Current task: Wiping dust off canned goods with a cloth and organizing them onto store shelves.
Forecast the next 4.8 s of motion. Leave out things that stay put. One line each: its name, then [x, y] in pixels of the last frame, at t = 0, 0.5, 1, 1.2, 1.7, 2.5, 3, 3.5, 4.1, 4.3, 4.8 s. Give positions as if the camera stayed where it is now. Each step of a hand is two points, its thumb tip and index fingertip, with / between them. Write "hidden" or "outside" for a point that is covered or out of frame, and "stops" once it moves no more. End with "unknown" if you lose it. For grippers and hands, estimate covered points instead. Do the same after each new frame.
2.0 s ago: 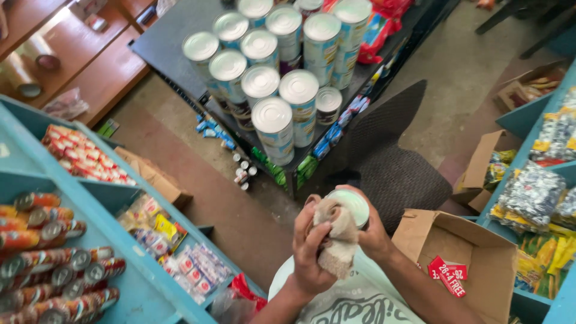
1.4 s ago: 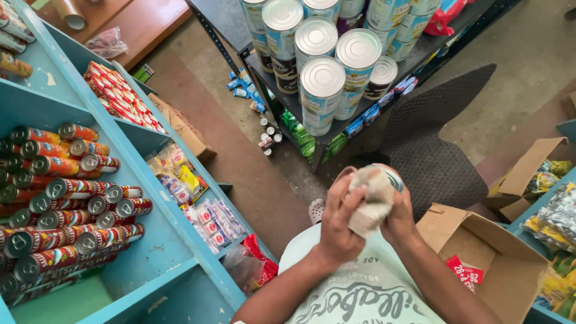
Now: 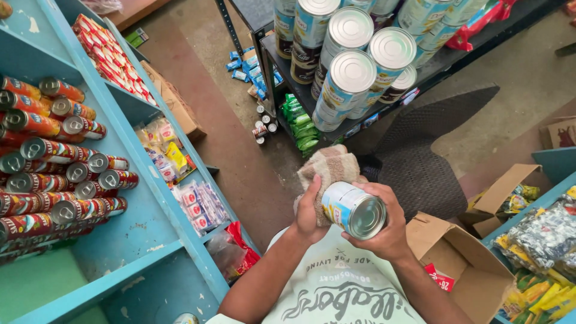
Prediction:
beige checked cloth: [326, 173] [323, 177] [324, 189] [324, 183] [336, 155] [318, 181] [321, 190] [309, 222] outside outside outside
light blue Doreen milk can: [353, 210] [361, 208] [362, 195] [361, 187] [388, 158] [386, 147] [357, 167] [325, 199] [260, 298] outside hidden
left hand: [312, 174]/[340, 177] [322, 182]/[348, 188] [326, 183]/[357, 186] [329, 178]/[353, 178] [340, 158]/[361, 159] [331, 191]/[334, 177] [328, 187]/[339, 176] [309, 213]/[316, 202] [286, 310]/outside outside outside
right hand: [338, 235]/[366, 190] [348, 235]/[369, 187] [351, 217]/[364, 176] [350, 214]/[359, 167] [397, 184]/[362, 145] [398, 175]/[355, 139] [371, 190]/[337, 157] [341, 204]/[305, 184] [289, 270]/[226, 264] outside outside

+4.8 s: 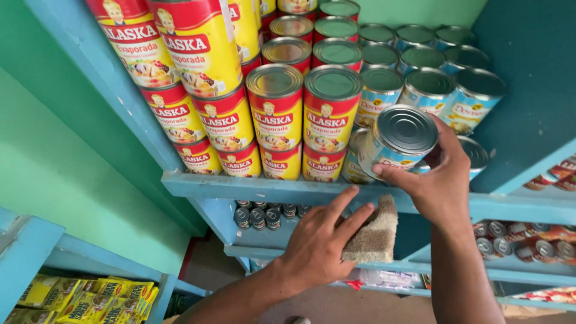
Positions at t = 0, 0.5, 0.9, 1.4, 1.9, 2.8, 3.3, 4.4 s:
beige checked cloth: [373, 234] [359, 217] [360, 223] hidden hidden outside outside outside
light blue Doreen milk can: [396, 142] [353, 137] [356, 134] [362, 127] [362, 127] hidden hidden hidden
left hand: [358, 254]/[371, 206] [349, 232]/[343, 172] [349, 236]/[343, 176] [368, 272]/[382, 257] unknown
right hand: [376, 170]/[412, 117] [347, 167]/[384, 117] [355, 175]/[389, 121] [381, 198]/[441, 143] outside/[410, 314] outside outside outside

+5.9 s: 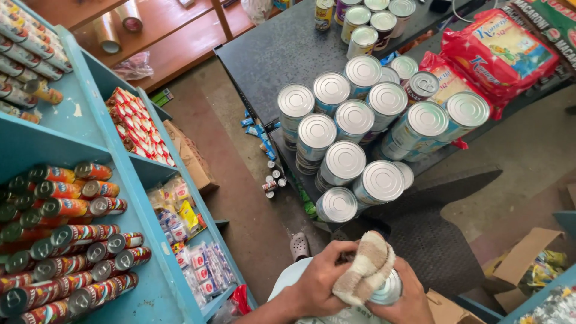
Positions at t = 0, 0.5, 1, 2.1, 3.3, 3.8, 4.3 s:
beige checked cloth: [364, 268] [383, 301] [415, 308] outside outside outside outside
light blue Doreen milk can: [385, 286] hidden hidden outside hidden hidden outside
left hand: [362, 290]/[369, 266] [361, 319]/[374, 302] outside/[409, 309] outside outside outside outside
right hand: [364, 299]/[380, 257] [398, 269]/[388, 275] [391, 303]/[405, 280] outside outside outside outside

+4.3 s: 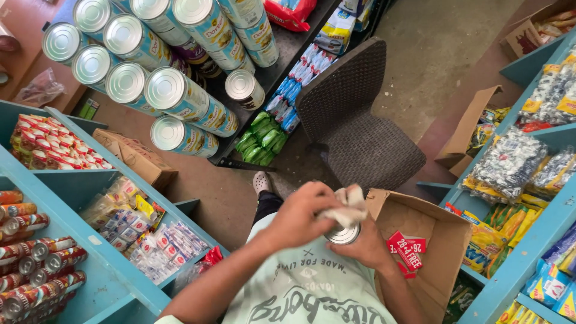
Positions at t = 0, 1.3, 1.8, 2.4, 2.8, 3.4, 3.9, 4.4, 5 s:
beige checked cloth: [347, 207] [336, 201] [331, 201] [338, 212] [339, 202] [336, 208] [315, 201] [319, 205] [315, 194]
light blue Doreen milk can: [344, 231] [333, 232] [328, 232] [333, 231] [336, 230] [336, 224] [337, 221] [338, 217] [339, 213]
left hand: [331, 219]/[340, 207] [327, 223]/[323, 218] [321, 224]/[318, 219] [325, 235]/[323, 230] [328, 224]/[323, 220] [323, 230]/[321, 224] [304, 223]/[304, 214] [305, 226]/[306, 219] [302, 213]/[303, 206]
right hand: [334, 247]/[339, 211] [320, 246]/[331, 217] [319, 248]/[327, 216] [324, 242]/[329, 204] [323, 238]/[331, 207] [325, 237]/[333, 202] [326, 235]/[326, 202] [324, 231]/[329, 202] [327, 227]/[332, 196]

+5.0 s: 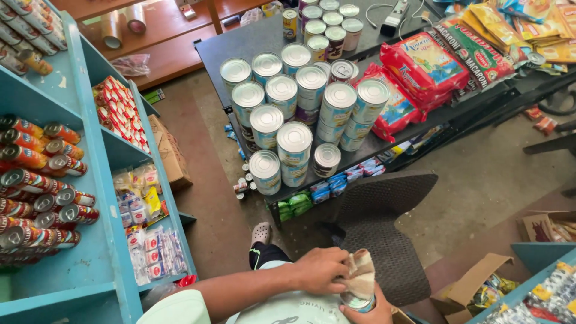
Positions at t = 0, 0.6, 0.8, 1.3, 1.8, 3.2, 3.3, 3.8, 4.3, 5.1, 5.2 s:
beige checked cloth: [359, 274] [381, 279] [397, 283] [389, 246] [391, 274] [374, 255] [369, 253] [334, 304] [333, 303] [353, 251] [349, 236]
light blue Doreen milk can: [359, 300] [371, 295] [376, 294] [390, 289] [369, 307] [356, 288] [353, 286] [358, 290] [358, 292] [365, 300] [376, 300]
left hand: [341, 286]/[343, 279] [360, 294]/[361, 286] [372, 302]/[373, 294] [379, 264]/[389, 245] [374, 300]/[381, 289] [344, 256]/[360, 263] [344, 253]/[359, 266] [354, 261]/[362, 274] [358, 259]/[364, 277] [353, 255]/[350, 260] [351, 247]/[348, 251]
right hand: [344, 309]/[357, 279] [354, 297]/[377, 261] [362, 303]/[373, 275] [368, 303]/[399, 271] [349, 308]/[380, 276] [332, 306]/[364, 267] [331, 306]/[361, 265] [335, 313]/[360, 268] outside/[361, 267] [340, 315]/[375, 280] [347, 313]/[384, 280]

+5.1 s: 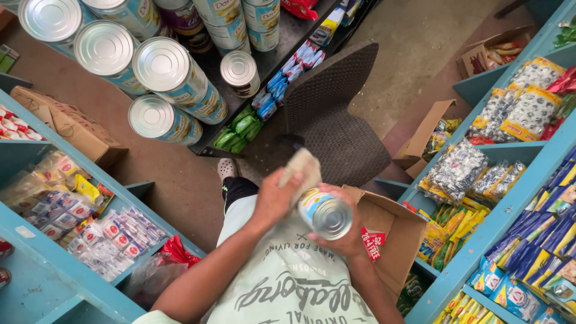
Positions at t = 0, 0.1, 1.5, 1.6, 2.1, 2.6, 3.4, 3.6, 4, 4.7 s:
beige checked cloth: [301, 171] [291, 159] [328, 179] [328, 180] [340, 191] [330, 176] [346, 181] [342, 173] [334, 171] [329, 158]
light blue Doreen milk can: [325, 213] [335, 209] [332, 207] [330, 208] [329, 217] [332, 207] [331, 208] [335, 205] [337, 199] [324, 191]
left hand: [302, 176]/[301, 181] [296, 170]/[295, 174] [325, 204]/[317, 193] [323, 206]/[318, 194] [325, 218]/[328, 203] [321, 203]/[316, 191] [331, 206]/[335, 192] [332, 198]/[329, 186] [324, 196]/[323, 183] [324, 183]/[321, 173]
right hand: [304, 237]/[330, 192] [311, 231]/[339, 187] [310, 214]/[334, 185] [312, 217]/[332, 187] [310, 220]/[326, 186] [313, 214]/[330, 186] [317, 219]/[333, 191] [315, 214]/[336, 182] [321, 209]/[342, 177] [307, 201]/[325, 170]

